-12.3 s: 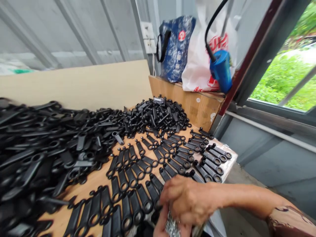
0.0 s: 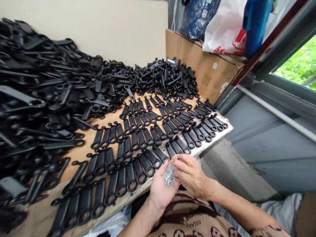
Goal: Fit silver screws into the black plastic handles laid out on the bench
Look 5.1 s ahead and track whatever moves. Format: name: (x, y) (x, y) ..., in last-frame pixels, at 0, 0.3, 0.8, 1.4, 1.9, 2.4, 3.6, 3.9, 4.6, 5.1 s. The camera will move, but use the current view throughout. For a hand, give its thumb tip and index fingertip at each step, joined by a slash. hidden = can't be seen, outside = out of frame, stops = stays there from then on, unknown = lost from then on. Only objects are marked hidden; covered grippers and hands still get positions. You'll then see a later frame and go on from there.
handful of small silver screws: (169, 175) (173, 174) (170, 184) (169, 186) (174, 181) (177, 176) (177, 187) (177, 192) (178, 187) (180, 178)
left hand: (170, 162)/(177, 158) (173, 160)/(180, 156) (170, 167)/(177, 165) (170, 167)/(177, 167) (174, 167)/(182, 163) (178, 163)/(186, 159) (175, 170)/(182, 169) (176, 173)/(183, 172) (178, 168)/(185, 167) (183, 164)/(186, 164)
right hand: (180, 177)/(176, 178) (184, 176)/(178, 177) (179, 185)/(172, 182) (177, 185)/(171, 185) (213, 145)/(210, 144) (218, 111)/(220, 111) (187, 178)/(181, 178) (187, 182)/(182, 182) (187, 181)/(185, 182) (187, 176)/(187, 177)

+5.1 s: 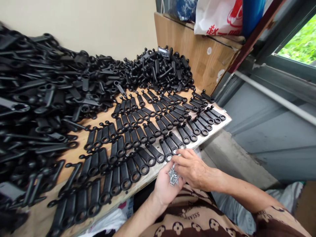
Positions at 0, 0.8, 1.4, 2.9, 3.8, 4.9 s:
handful of small silver screws: (173, 176) (175, 181) (172, 177) (173, 177) (164, 189) (170, 176)
left hand: (176, 161)/(179, 161) (173, 165)/(180, 165) (172, 161)/(181, 158) (173, 162)/(180, 159) (167, 172)/(168, 171) (169, 162)/(179, 159)
right hand: (180, 173)/(181, 174) (183, 169)/(180, 173) (213, 115)/(211, 117) (191, 158)/(187, 153) (171, 193)/(172, 194) (202, 107)/(202, 109)

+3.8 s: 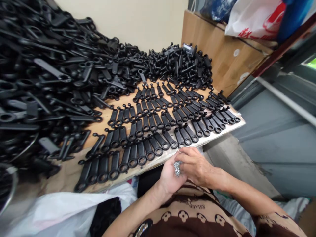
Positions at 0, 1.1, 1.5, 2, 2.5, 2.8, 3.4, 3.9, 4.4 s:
handful of small silver screws: (177, 168) (182, 159) (182, 159) (182, 160) (183, 161) (182, 164) (183, 165) (179, 166) (180, 166)
left hand: (181, 155)/(183, 154) (183, 148)/(191, 147) (182, 148)/(191, 147) (182, 148)/(191, 148) (183, 150)/(191, 149) (182, 152)/(191, 150) stops
right hand: (184, 172)/(184, 174) (218, 106)/(218, 107) (217, 106)/(216, 108) (217, 111)/(212, 110) (217, 112)/(213, 109) (216, 114)/(211, 113) (214, 118)/(207, 115) (210, 124)/(208, 124) (208, 132)/(209, 131)

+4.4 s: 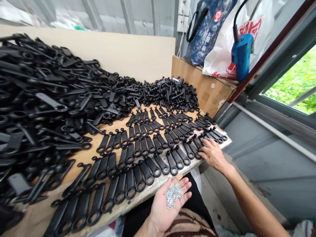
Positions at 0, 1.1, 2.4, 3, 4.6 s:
handful of small silver screws: (173, 195) (169, 202) (173, 192) (172, 191) hidden
right hand: (200, 153)/(201, 152) (176, 210)/(171, 203) (217, 134)/(213, 133) (207, 132)/(205, 132) (175, 212)/(179, 208)

